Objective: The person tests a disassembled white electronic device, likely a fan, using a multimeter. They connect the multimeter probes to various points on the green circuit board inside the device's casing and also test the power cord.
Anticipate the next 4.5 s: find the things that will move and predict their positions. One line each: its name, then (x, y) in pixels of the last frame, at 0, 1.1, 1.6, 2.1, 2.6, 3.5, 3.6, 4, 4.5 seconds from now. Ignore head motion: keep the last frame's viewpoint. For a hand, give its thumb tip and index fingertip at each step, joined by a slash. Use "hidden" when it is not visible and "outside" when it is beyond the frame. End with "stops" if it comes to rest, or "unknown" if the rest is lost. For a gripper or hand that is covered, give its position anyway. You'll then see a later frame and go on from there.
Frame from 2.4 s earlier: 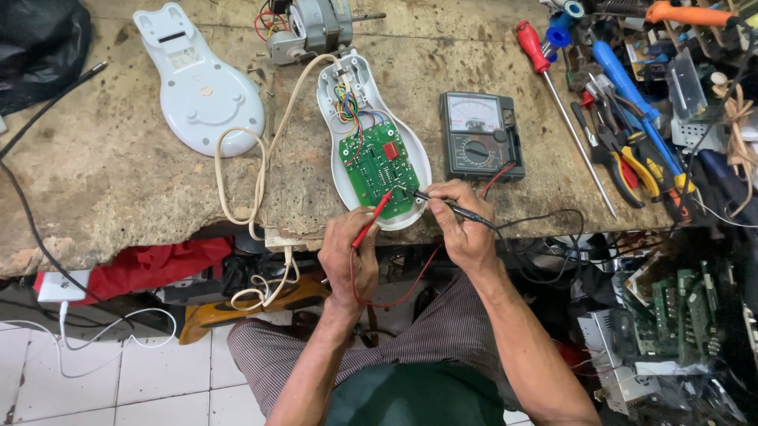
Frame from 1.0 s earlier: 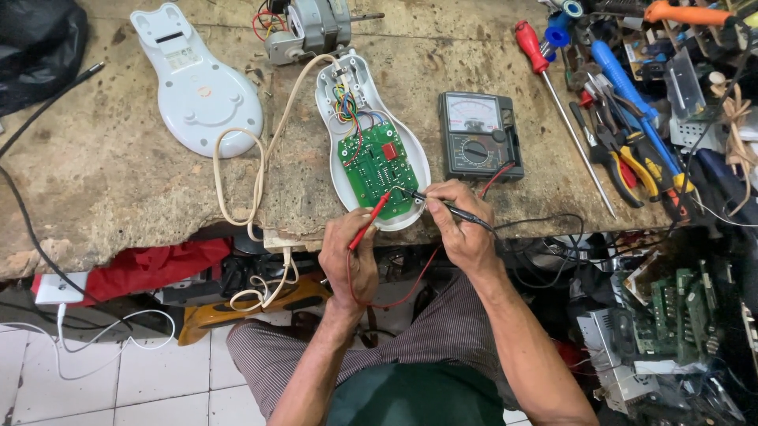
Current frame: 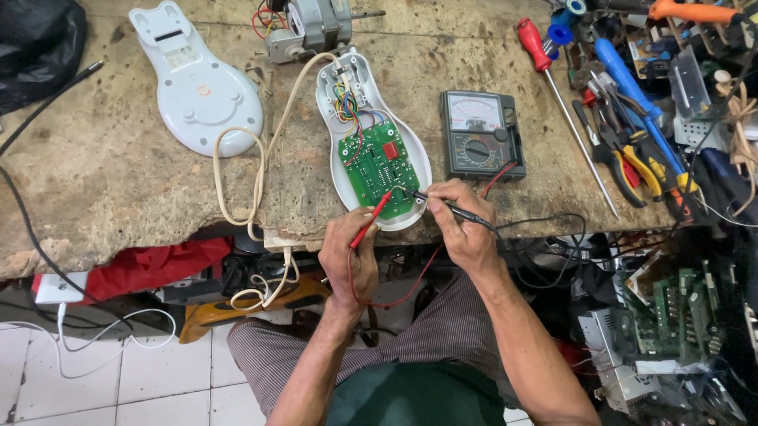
red multimeter probe: (371, 219) (372, 221) (369, 230) (280, 183) (304, 138) (293, 152) (293, 154) (296, 156) (293, 168)
left hand: (374, 226)/(372, 216) (375, 225)/(375, 217) (373, 235)/(370, 224) (274, 179)/(280, 171) (343, 142)/(347, 126) (334, 141)/(335, 122) (331, 142)/(331, 121) (331, 144)/(331, 121) (336, 151)/(332, 122)
right hand: (432, 196)/(430, 195) (432, 197)/(430, 195) (450, 212)/(438, 198) (406, 203)/(426, 178) (430, 191)/(441, 182) (412, 197)/(418, 193) stops

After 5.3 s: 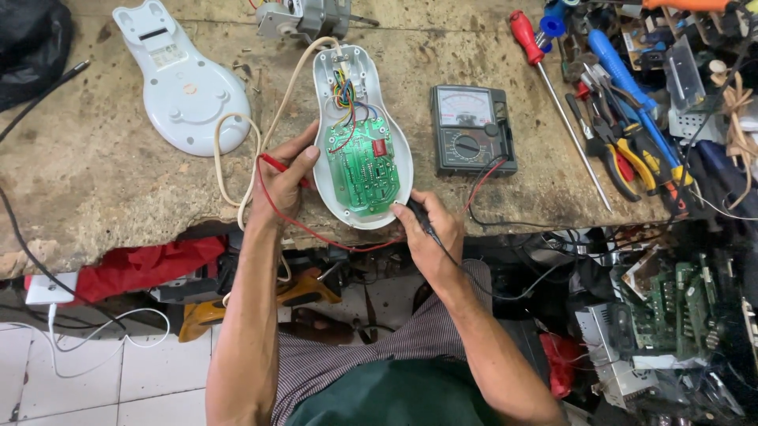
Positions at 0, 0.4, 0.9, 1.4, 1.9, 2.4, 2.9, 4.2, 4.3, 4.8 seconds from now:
red multimeter probe: (282, 168) (283, 156) (285, 150) (286, 147) (293, 148) (290, 149) (293, 149) (336, 235) (340, 232) (347, 226)
black multimeter probe: (424, 220) (421, 222) (414, 222) (416, 226) (429, 233) (420, 242) (415, 246) (413, 226) stops
left hand: (315, 148)/(312, 123) (320, 141)/(318, 120) (323, 144)/(323, 129) (323, 143)/(323, 126) (335, 140)/(336, 124) (331, 139)/(330, 123) (332, 140)/(333, 124) (353, 224)/(349, 216) stops
right hand: (394, 204)/(405, 196) (393, 205)/(404, 199) (399, 204)/(413, 194) (401, 208)/(406, 206) (411, 218)/(414, 211) (402, 235)/(405, 223) (396, 240)/(398, 227) (397, 223)/(398, 216) stops

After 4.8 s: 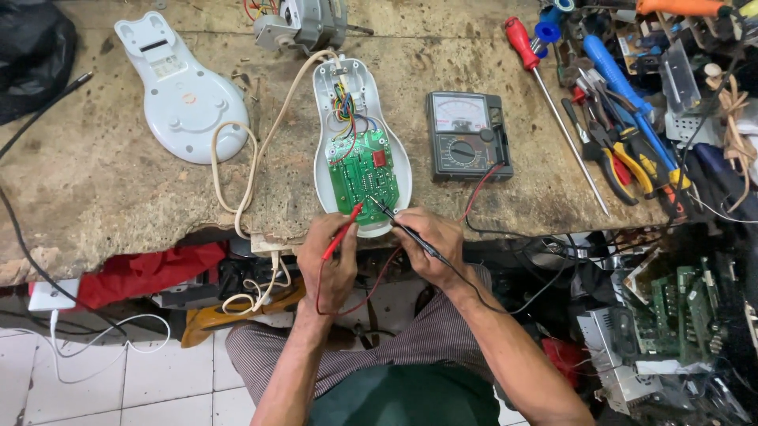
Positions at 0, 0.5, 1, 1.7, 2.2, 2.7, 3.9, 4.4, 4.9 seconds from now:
red multimeter probe: (343, 231) (344, 228) (343, 230) (346, 229) (346, 227) (347, 227) (347, 228) (347, 227) (348, 307)
left hand: (355, 226)/(351, 221) (356, 223)/(352, 218) (355, 227)/(351, 221) (357, 224)/(354, 217) (356, 223)/(354, 217) (358, 222)/(357, 216) (358, 223)/(356, 216) (357, 224)/(357, 218) (356, 302)/(352, 300)

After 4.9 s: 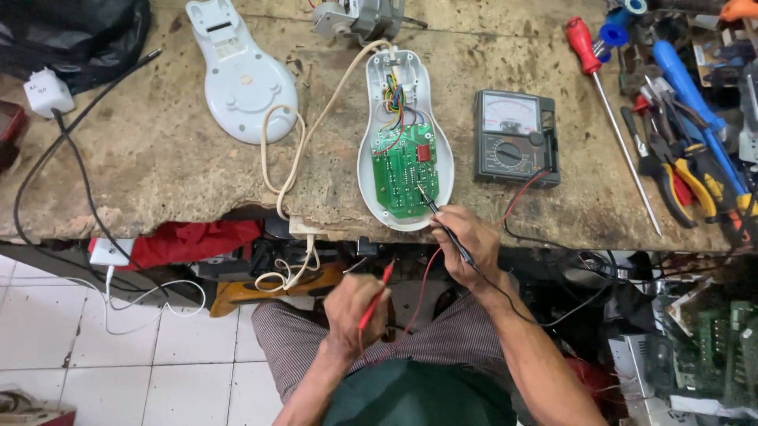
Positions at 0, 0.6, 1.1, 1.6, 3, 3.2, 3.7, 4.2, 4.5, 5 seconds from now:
white fan body with circuit board and motor: (403, 138) (403, 138) (382, 138) (392, 134) (357, 141) (353, 141) stops
black multimeter probe: (449, 233) (446, 240) (444, 246) (486, 236) (447, 205) (445, 210) stops
left hand: (386, 293)/(381, 290) (322, 102)/(345, 108) (351, 59)/(355, 68) (409, 23)/(364, 61) (314, 88)/(368, 69) (297, 80)/(343, 60) (293, 82)/(343, 65) (290, 91)/(340, 74) stops
right hand: (436, 231)/(440, 217) (424, 235)/(426, 218) (424, 242)/(420, 228) (476, 228)/(467, 210) (385, 258)/(431, 190) (386, 252)/(427, 203) stops

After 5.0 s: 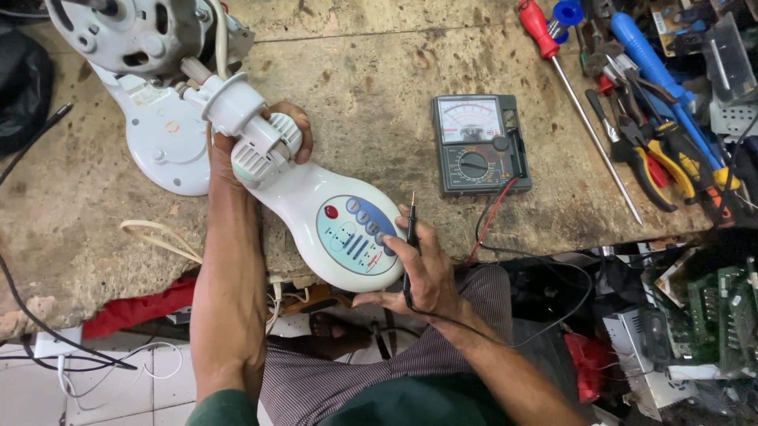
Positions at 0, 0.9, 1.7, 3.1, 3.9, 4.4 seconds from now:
white fan body with circuit board and motor: (294, 191) (294, 189) (297, 187) (296, 188) (306, 188) (322, 180)
black multimeter probe: (410, 247) (409, 247) (410, 247) (410, 246) (415, 246) (446, 276)
left hand: (213, 146)/(268, 119) (213, 144)/(272, 115) (213, 139)/(271, 110) (208, 140)/(271, 111) (232, 106)/(303, 101) (300, 73)/(316, 96)
right hand: (356, 299)/(387, 241) (356, 299)/(385, 240) (356, 298)/(387, 240) (356, 300)/(387, 241) (361, 303)/(391, 237) (404, 263)/(390, 224)

